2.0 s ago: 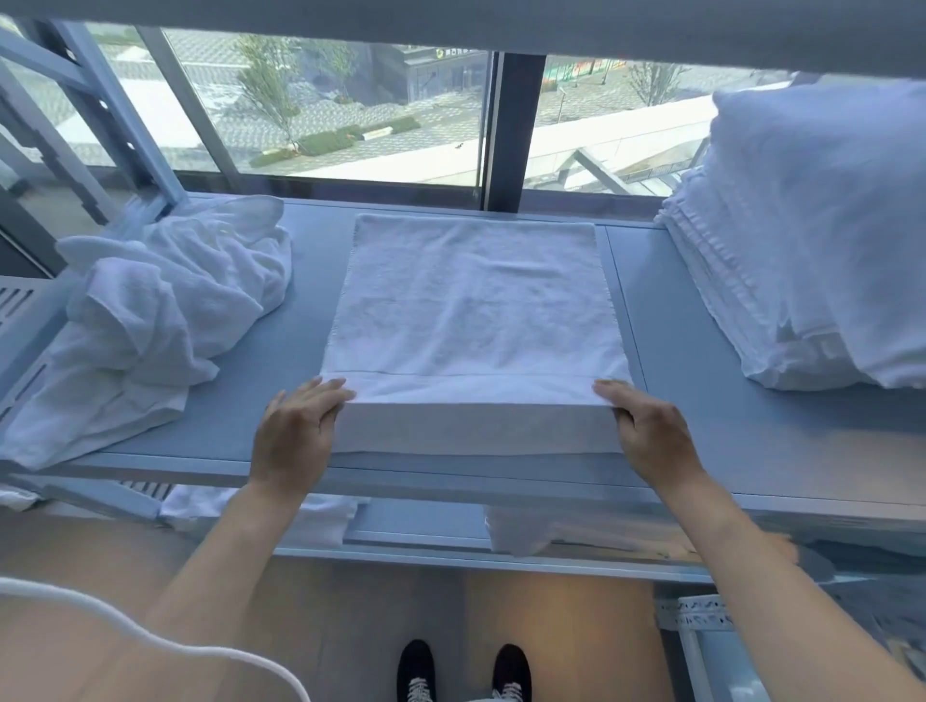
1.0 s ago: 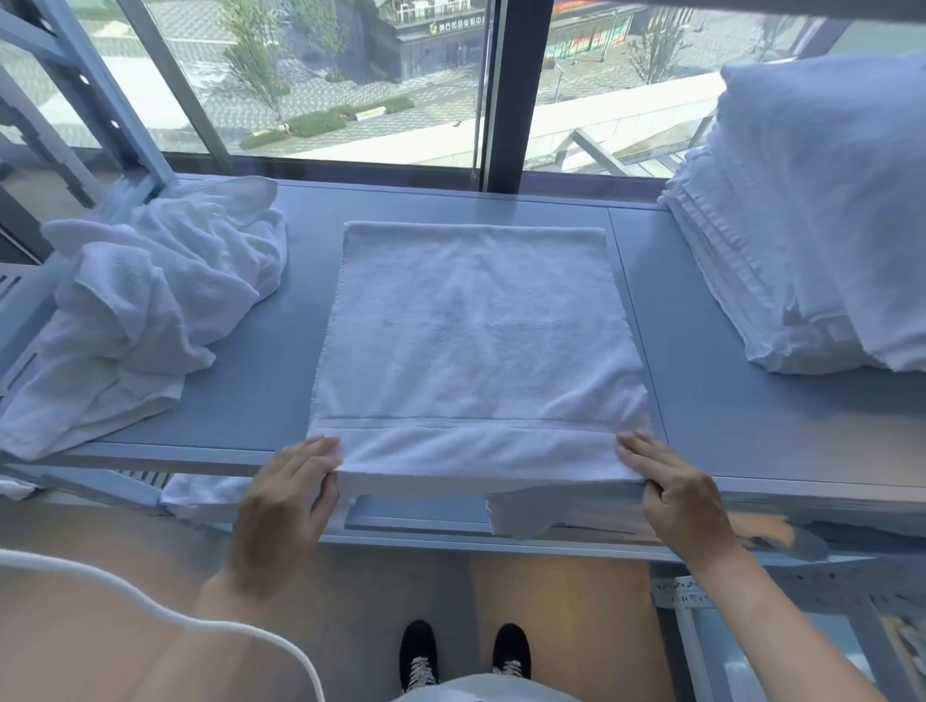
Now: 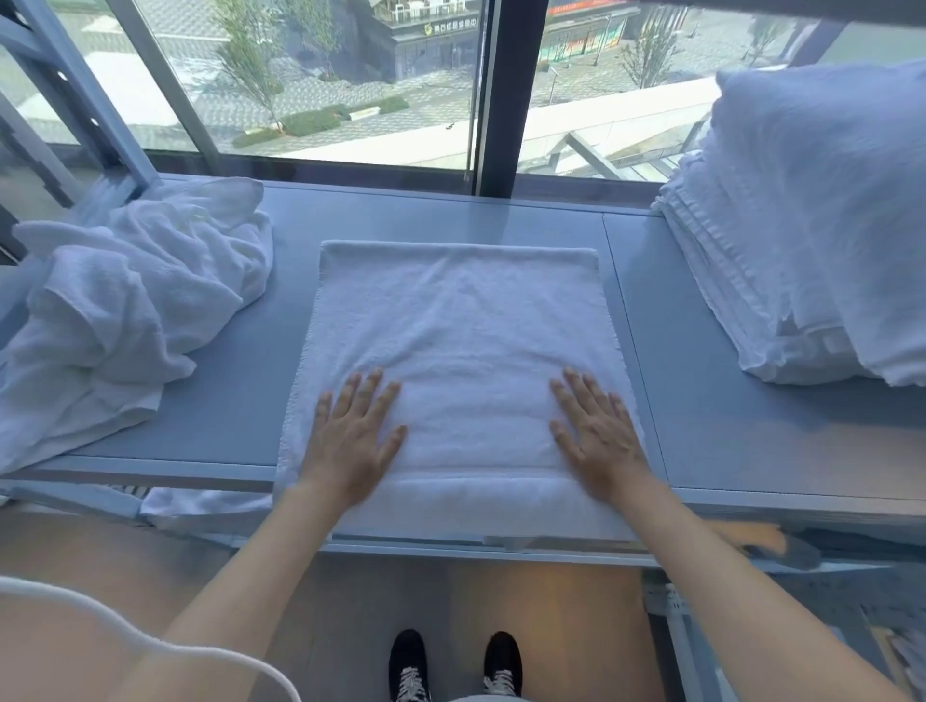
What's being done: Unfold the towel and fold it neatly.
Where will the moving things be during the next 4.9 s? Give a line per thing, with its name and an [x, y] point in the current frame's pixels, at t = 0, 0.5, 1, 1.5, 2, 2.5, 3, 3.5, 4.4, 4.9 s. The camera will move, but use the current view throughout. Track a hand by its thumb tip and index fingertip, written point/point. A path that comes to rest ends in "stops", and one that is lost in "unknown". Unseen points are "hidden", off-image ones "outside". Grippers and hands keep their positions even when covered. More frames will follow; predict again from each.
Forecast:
white towel: [460, 384] [467, 396] [472, 412] [476, 417] [478, 414] [482, 438] [478, 437] [475, 438] [466, 504] outside
left hand: [400, 426]/[394, 382] [453, 382]/[449, 343] [441, 386]/[431, 345] [396, 342]/[379, 307] [451, 421]/[447, 374] [450, 479]/[447, 424] [447, 449]/[448, 399] [435, 454]/[439, 407] [332, 531]/[356, 513] outside/[411, 686]
right hand: [557, 421]/[558, 379] [493, 379]/[495, 336] [517, 424]/[517, 379] [563, 346]/[568, 314] [523, 421]/[515, 380] [532, 476]/[527, 427] [529, 444]/[521, 401] [529, 503]/[535, 428] [647, 530]/[613, 509] outside

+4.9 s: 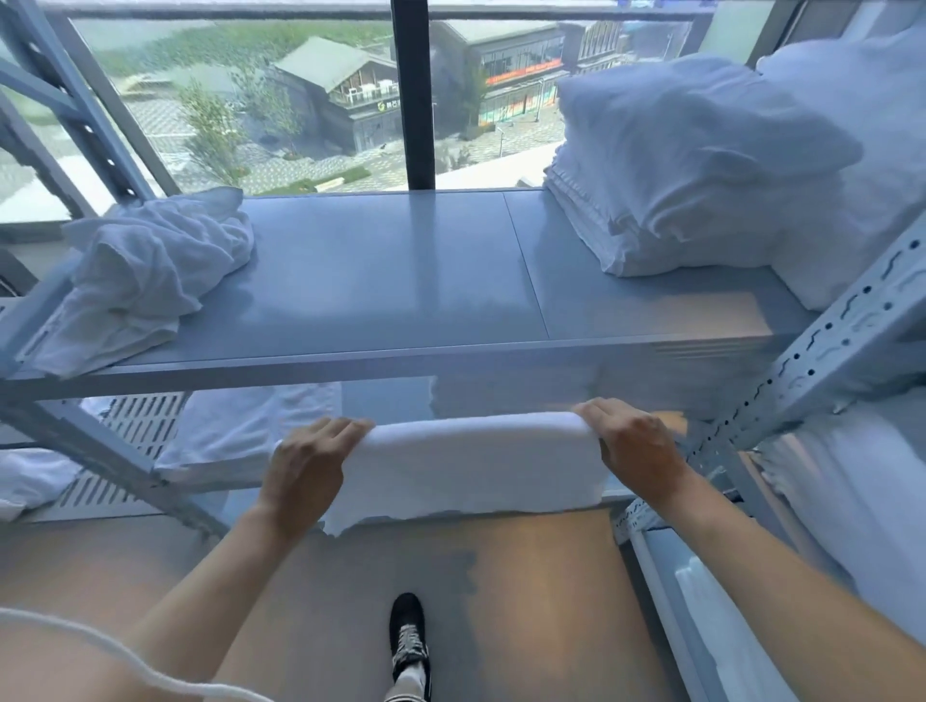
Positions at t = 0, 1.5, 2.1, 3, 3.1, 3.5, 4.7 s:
white towel: [466, 463] [405, 305] [414, 297] [407, 276] [406, 269] [405, 269] [410, 304]
left hand: [326, 459]/[364, 430] [281, 266]/[300, 254] [407, 355]/[401, 318] [303, 221]/[317, 225] [306, 194]/[322, 201] [286, 238]/[306, 220] [342, 289]/[336, 268]
right hand: [612, 428]/[581, 413] [522, 257]/[510, 253] [437, 345]/[436, 317] [492, 217]/[499, 221] [491, 195]/[497, 200] [505, 224]/[489, 216] [478, 278]/[479, 257]

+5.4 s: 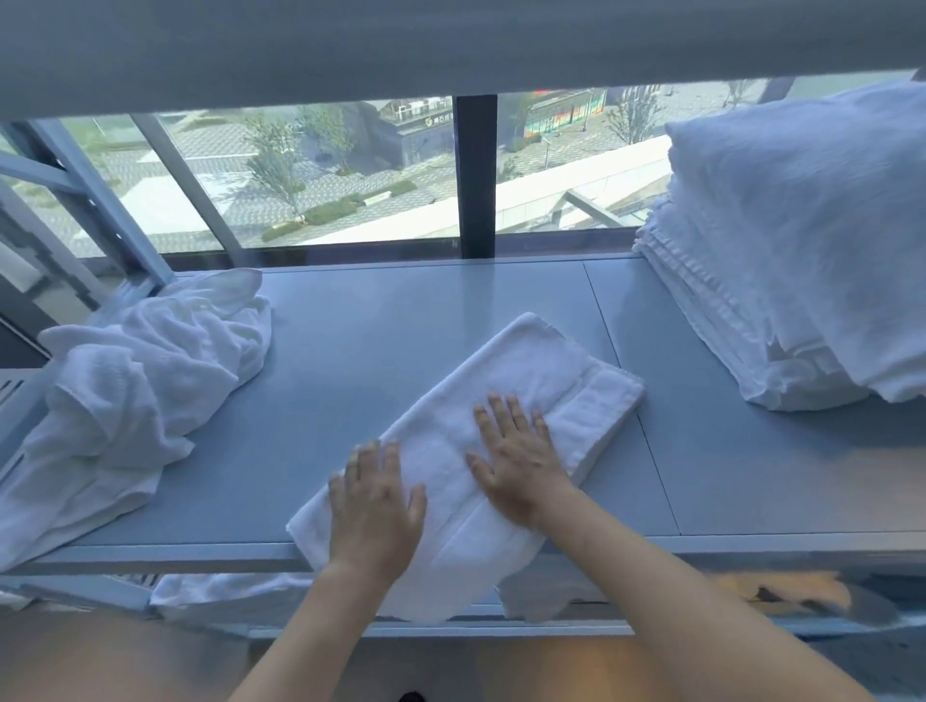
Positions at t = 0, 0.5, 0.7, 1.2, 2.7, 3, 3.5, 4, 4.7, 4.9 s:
white towel: [466, 456] [486, 474] [498, 503] [494, 487] [448, 701] [487, 614] [502, 497] [482, 443] [524, 444] [522, 447]
left hand: [418, 485]/[390, 446] [448, 475]/[441, 428] [467, 523]/[454, 466] [470, 579]/[462, 498] outside [398, 651]/[411, 626] [401, 449]/[396, 425] [373, 460]/[394, 425] [452, 515]/[468, 497] [466, 493]/[488, 457]
right hand: [470, 451]/[482, 404] [495, 464]/[488, 417] [516, 500]/[500, 451] [530, 573]/[508, 478] outside [564, 657]/[535, 621] [538, 418]/[521, 403] [448, 445]/[447, 423] [573, 531]/[559, 461] [558, 515]/[553, 450]

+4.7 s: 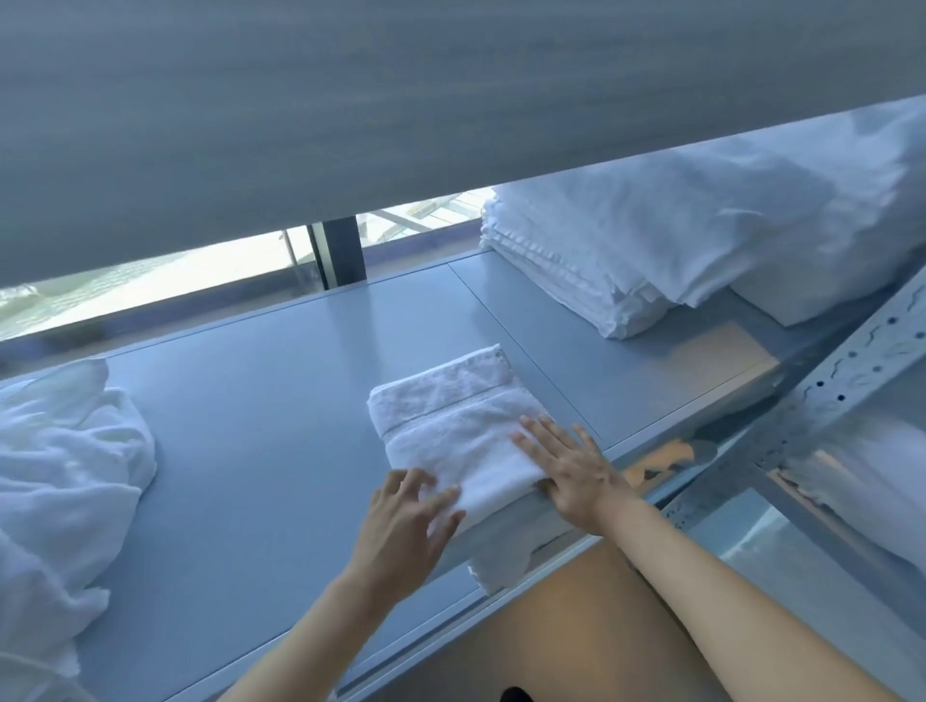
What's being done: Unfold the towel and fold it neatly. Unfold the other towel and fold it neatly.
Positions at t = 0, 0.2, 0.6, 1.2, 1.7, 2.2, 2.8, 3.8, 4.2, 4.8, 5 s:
white towel: [463, 434] [463, 437] [489, 423] [524, 371] [542, 345] [559, 339] stops
white towel: [51, 499] [51, 499] [51, 499] [51, 499] [51, 499] [51, 499] [51, 499] outside [260, 378] [381, 436] [378, 446]
left hand: [457, 510]/[458, 491] [455, 488]/[457, 452] [500, 464]/[497, 423] [542, 401]/[532, 371] [549, 375]/[540, 348] [411, 407]/[400, 378] [39, 570]/[7, 522] outside [171, 466]/[175, 432] [368, 487]/[352, 435] [341, 505]/[342, 467]
right hand: [544, 479]/[515, 429] [534, 470]/[506, 422] [507, 396]/[502, 363] [553, 381]/[540, 348] [568, 356]/[558, 328] [470, 374]/[461, 344] [137, 498]/[128, 446] [5, 428]/outside [321, 360]/[290, 329] [431, 431]/[424, 383] [450, 389]/[422, 372]

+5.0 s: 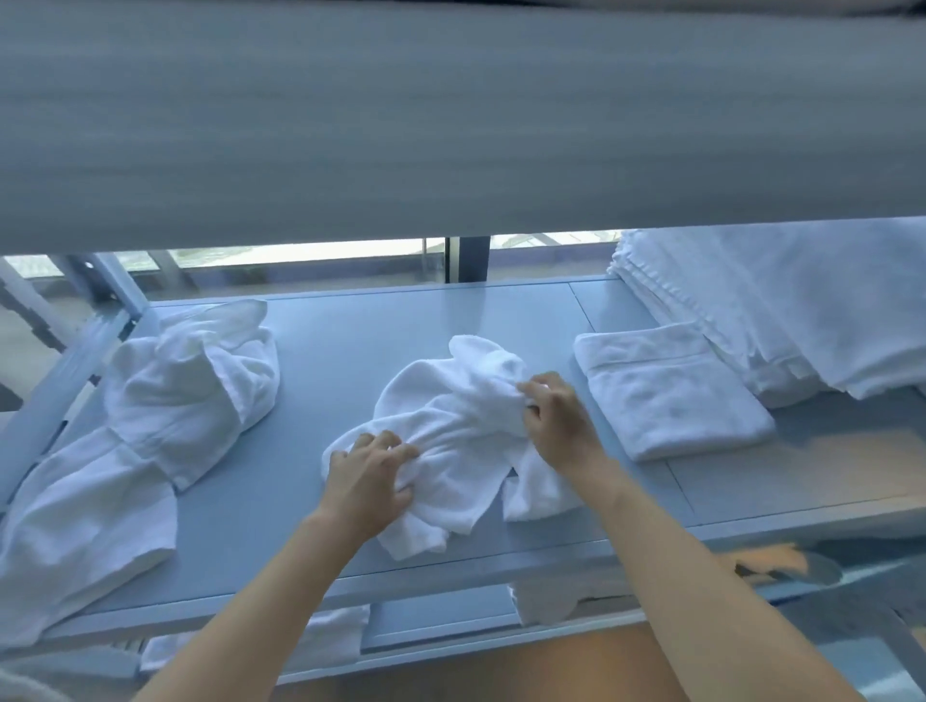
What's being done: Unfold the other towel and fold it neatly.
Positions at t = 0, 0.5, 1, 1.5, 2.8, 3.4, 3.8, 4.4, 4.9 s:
white towel: [456, 441] [452, 460] [452, 501] [463, 481] [445, 513] [452, 548] [440, 546] [444, 536] [422, 562]
left hand: [410, 485]/[420, 451] [393, 484]/[391, 470] [418, 469]/[419, 422] [400, 460]/[388, 428] [379, 508]/[377, 489] [343, 488]/[345, 494] [348, 503]/[347, 474] [363, 470]/[364, 433] [340, 554]/[349, 505]
right hand: [540, 408]/[516, 384] [462, 416]/[469, 391] [478, 496]/[476, 510] [495, 462]/[491, 441] [485, 517]/[482, 489] [549, 472]/[547, 476] [513, 501]/[521, 457] [523, 463]/[530, 427] [516, 535]/[544, 495]

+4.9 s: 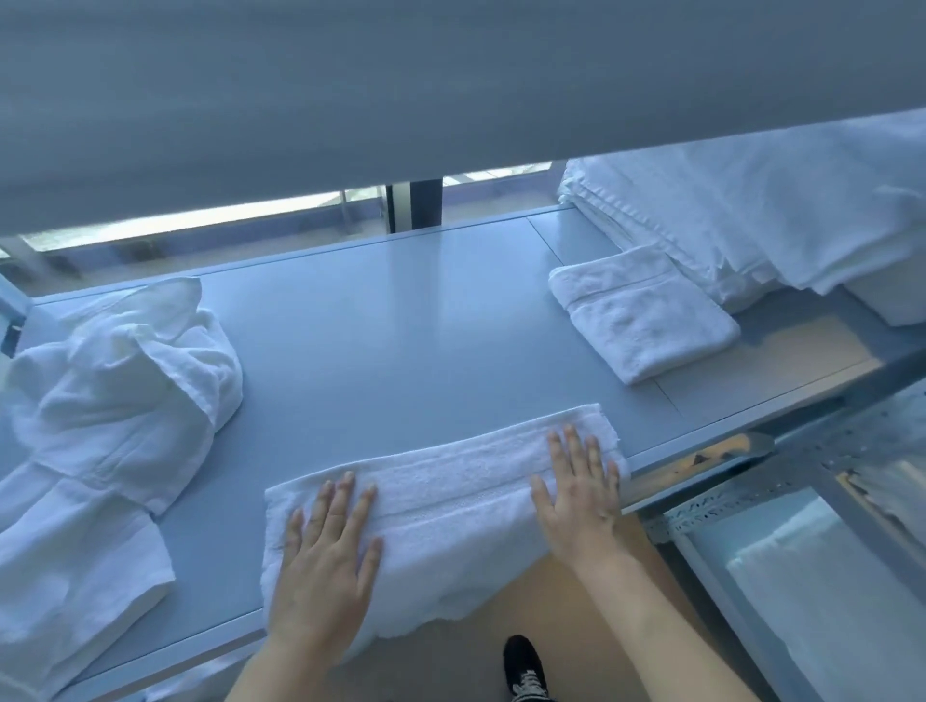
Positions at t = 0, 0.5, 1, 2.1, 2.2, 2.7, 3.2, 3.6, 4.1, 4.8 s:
white towel: [441, 521] [463, 474] [470, 457] [476, 449] [467, 443] [457, 432] [462, 430] [460, 418] [457, 410] [464, 412]
left hand: [372, 537]/[364, 486] [379, 425]/[370, 385] [397, 453]/[364, 430] [400, 456]/[356, 421] [387, 431]/[345, 400] [388, 404]/[357, 370] [435, 507]/[397, 466] [430, 476]/[393, 433] [421, 436]/[387, 399] [423, 447]/[390, 411]
right hand: [540, 476]/[555, 433] [517, 383]/[509, 351] [501, 351]/[499, 321] [547, 423]/[536, 377] [530, 402]/[519, 360] [499, 353]/[493, 318] [531, 441]/[515, 400] [529, 417]/[519, 374] [517, 386]/[508, 347] [484, 478]/[459, 438]

